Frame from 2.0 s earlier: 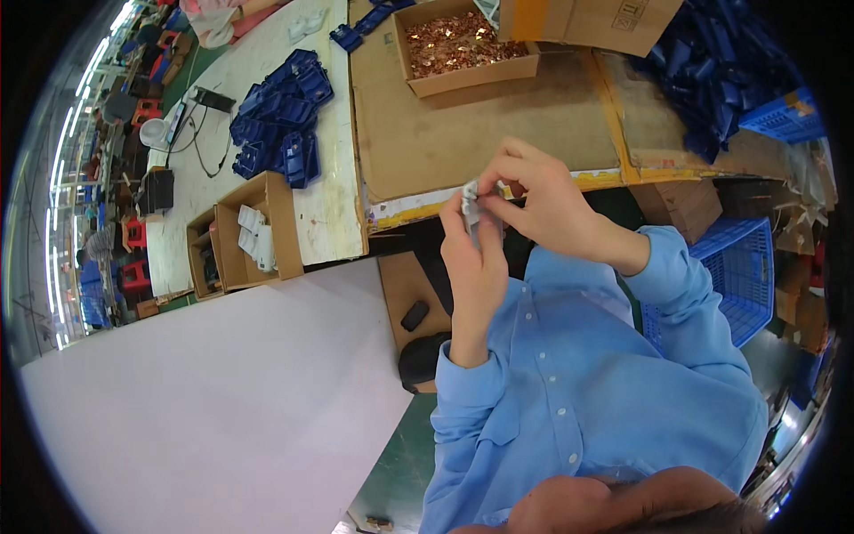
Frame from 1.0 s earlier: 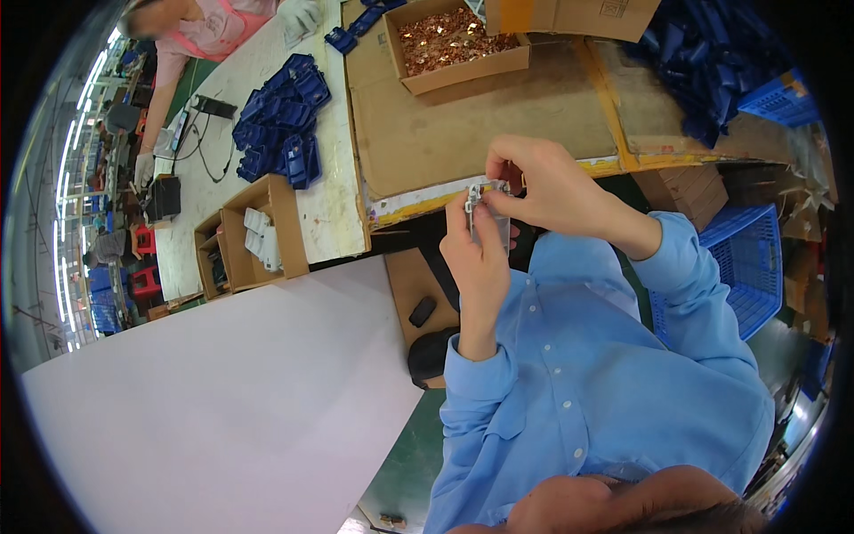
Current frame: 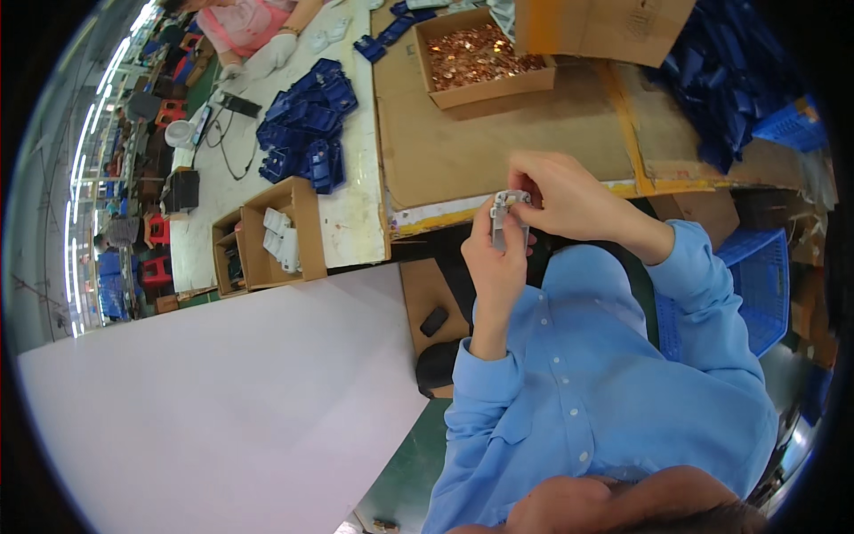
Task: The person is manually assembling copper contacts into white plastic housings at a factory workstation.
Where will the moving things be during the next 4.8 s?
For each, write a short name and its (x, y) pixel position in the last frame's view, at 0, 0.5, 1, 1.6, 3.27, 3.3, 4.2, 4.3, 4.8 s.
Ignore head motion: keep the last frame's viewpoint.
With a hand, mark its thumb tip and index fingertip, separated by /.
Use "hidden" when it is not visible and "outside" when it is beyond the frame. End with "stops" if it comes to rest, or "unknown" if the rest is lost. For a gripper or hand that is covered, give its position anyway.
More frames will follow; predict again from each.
white plastic housing: (507, 216) (394, 141) (338, 35) (329, 27) stops
white plastic housing: hidden outside outside hidden (440, 314) (443, 316) (416, 261) (420, 246) (448, 211)
small copper contact: hidden hidden hidden hidden hidden hidden (456, 95) (473, 109) (476, 174)
left hand: (512, 210)/(510, 196) (408, 162)/(409, 163) (347, 46)/(345, 50) (329, 30)/(326, 32) (442, 323)/(429, 322) (446, 326)/(433, 325) (426, 252)/(413, 224) (432, 233)/(420, 206) (460, 204)/(423, 163)
right hand: (520, 203)/(526, 188) (430, 97)/(429, 85) (437, 4)/(432, 4) (426, 3)/(422, 2) (453, 58)/(447, 52) (453, 58)/(448, 52) (462, 96)/(465, 95) (480, 117)/(483, 117) (492, 184)/(490, 176)

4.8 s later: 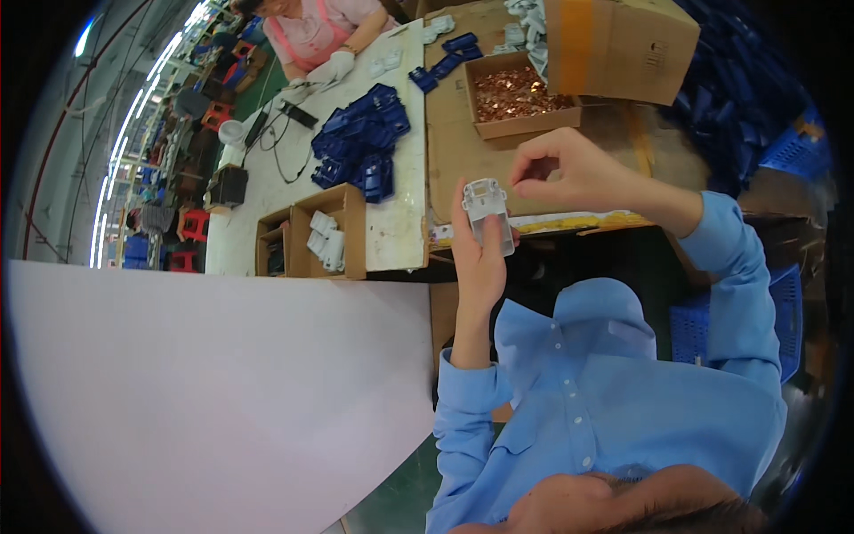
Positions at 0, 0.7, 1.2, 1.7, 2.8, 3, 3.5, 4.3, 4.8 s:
white plastic housing: (487, 214) (498, 210) (517, 216) (518, 217) (529, 221) (526, 218) (519, 191) (416, 122) (387, 81)
small copper contact: (511, 187) (496, 200) (509, 204) (511, 202) hidden hidden hidden hidden hidden
left hand: (496, 215)/(467, 180) (510, 216)/(496, 190) (516, 224)/(508, 197) (510, 212)/(512, 199) (530, 216)/(526, 203) (529, 214)/(528, 201) (521, 195)/(521, 185) (411, 129)/(410, 132) (384, 84)/(376, 90)
right hand: (523, 195)/(522, 190) (511, 203)/(511, 197) (520, 207)/(522, 183) (523, 202)/(525, 187) (539, 209)/(545, 192) (536, 209)/(542, 192) (525, 189)/(532, 173) (496, 118)/(499, 108) (489, 127)/(489, 127)

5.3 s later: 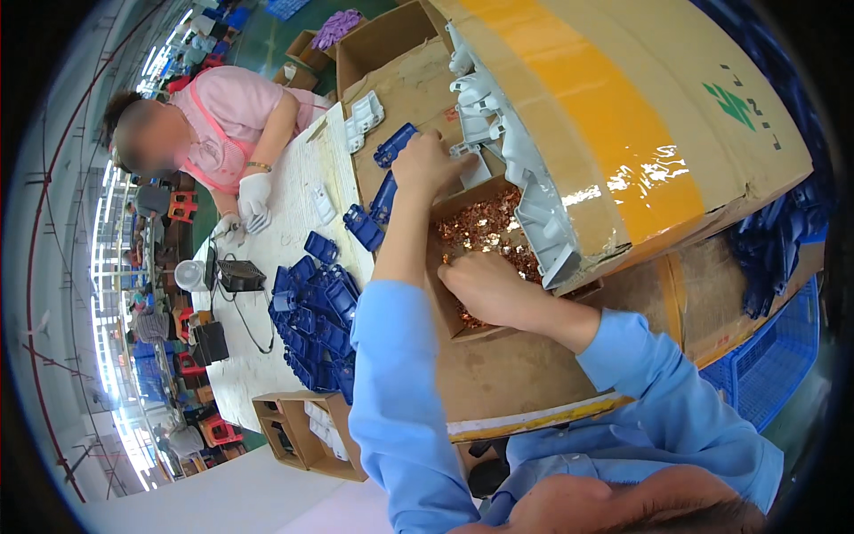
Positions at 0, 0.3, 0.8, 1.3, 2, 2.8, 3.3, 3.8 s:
white plastic housing: (471, 164) (451, 160) (437, 443) (543, 458) (500, 485) (517, 506) (526, 512) (540, 503)
small copper contact: hidden hidden hidden (480, 380) (536, 450) (516, 497) (526, 496) hidden
left hand: (471, 154)/(437, 146) (454, 153)/(432, 149) (422, 425)/(422, 410) (541, 442)/(539, 435) (493, 465)/(499, 454) (514, 486)/(514, 465) (525, 484)/(529, 464) (539, 483)/(542, 463)
right hand: (465, 289)/(455, 281) (464, 283)/(461, 282) (450, 272)/(454, 264) (489, 381)/(492, 377) (545, 454)/(542, 445) (533, 501)/(530, 496) (535, 490)/(541, 488) (547, 485)/(559, 476)

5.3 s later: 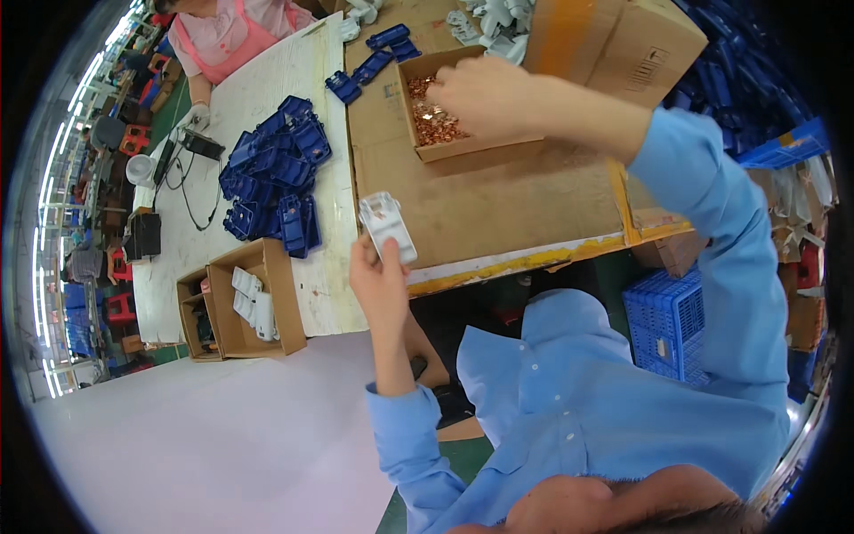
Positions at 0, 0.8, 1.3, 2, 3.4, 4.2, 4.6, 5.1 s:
white plastic housing: (387, 227) (317, 81) (313, 65) stops
white plastic housing: hidden (464, 28) (462, 19) (447, 280) (464, 334) (469, 258) (481, 255) (481, 269)
small copper contact: hidden hidden hidden hidden (429, 115) (505, 202) (506, 224) (473, 258)
left hand: (390, 238)/(381, 230) (313, 80)/(303, 90) (343, 130)/(335, 121) (433, 279)/(434, 259) (471, 341)/(447, 305) (481, 263)/(451, 219) (486, 258)/(462, 218) (485, 272)/(469, 240)
right hand: (467, 115)/(455, 98) (488, 88)/(476, 73) (461, 45)/(455, 32) (485, 302)/(471, 301) (438, 113)/(438, 111) (519, 209)/(503, 203) (516, 226)/(506, 221) (491, 262)/(483, 258)

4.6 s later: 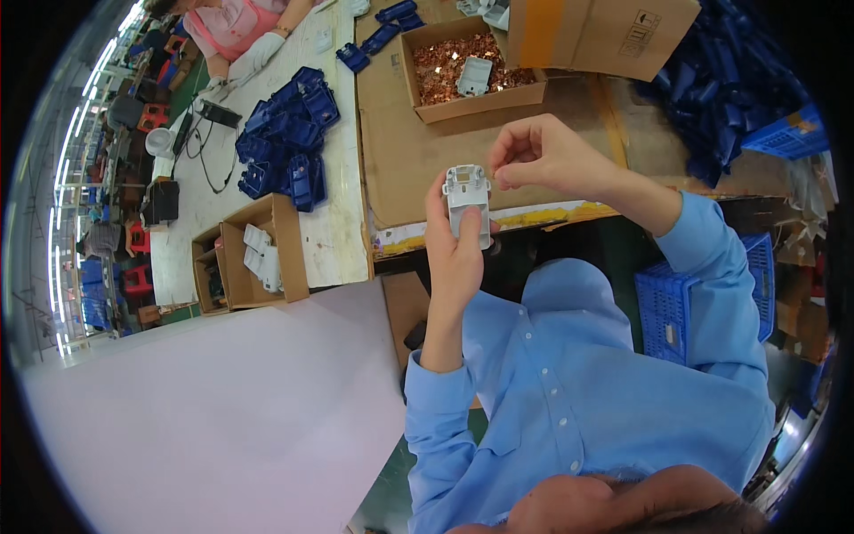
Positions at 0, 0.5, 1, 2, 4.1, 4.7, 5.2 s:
white plastic housing: (467, 203) (465, 215) (472, 231) (490, 238) (323, 28) hidden hidden
white plastic housing: (474, 75) (474, 75) (474, 75) (474, 75) hidden (461, 241) (469, 259)
small copper contact: (492, 175) (459, 206) (466, 213) hidden hidden hidden hidden
left hand: (474, 209)/(453, 172) (473, 222)/(459, 192) (475, 234)/(465, 203) (481, 219)/(487, 208) (324, 108)/(306, 101) (432, 219)/(462, 203) (453, 254)/(468, 224)
right hand: (502, 176)/(493, 173) (477, 210)/(469, 206) (479, 216)/(483, 185) (494, 218)/(509, 199) (466, 80)/(452, 65) (468, 285)/(446, 290) (459, 228)/(448, 241)

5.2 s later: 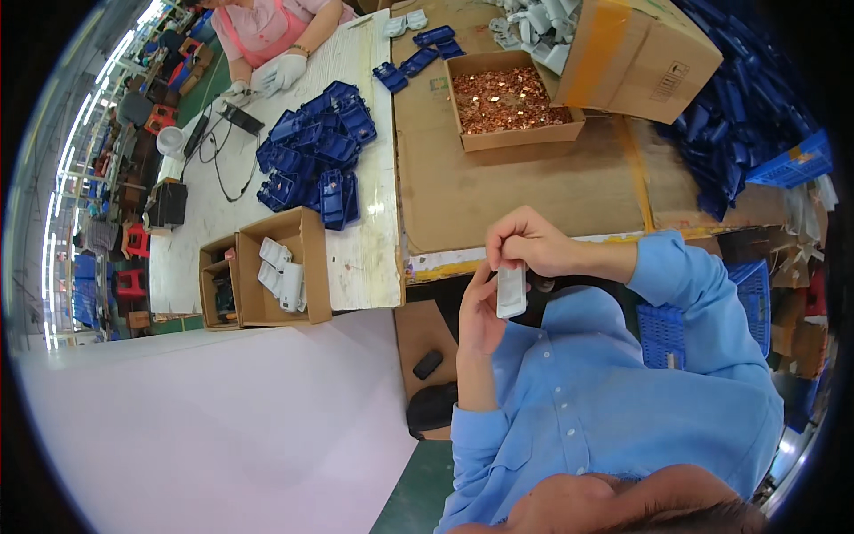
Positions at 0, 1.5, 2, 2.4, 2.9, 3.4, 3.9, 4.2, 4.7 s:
white plastic housing: (511, 287) (467, 280) (472, 265) (514, 243) (532, 242) (541, 261) (546, 261) (544, 262) (538, 248)
small copper contact: hidden hidden (484, 117) (564, 180) (544, 235) (536, 246) (545, 244) (542, 246) hidden
left hand: (492, 282)/(503, 253) (465, 276)/(459, 252) (468, 263)/(460, 232) (513, 241)/(507, 213) (525, 249)/(523, 211) (537, 261)/(536, 230) (540, 251)/(546, 238) (538, 253)/(541, 240) (537, 242)/(537, 233)
right hand: (506, 256)/(496, 269) (484, 111)/(484, 109) (492, 117)/(485, 113) (572, 181)/(565, 178) (557, 239)/(551, 234) (550, 245)/(557, 222) (557, 242)/(572, 230) (555, 243)/(569, 230) (549, 236)/(560, 221)

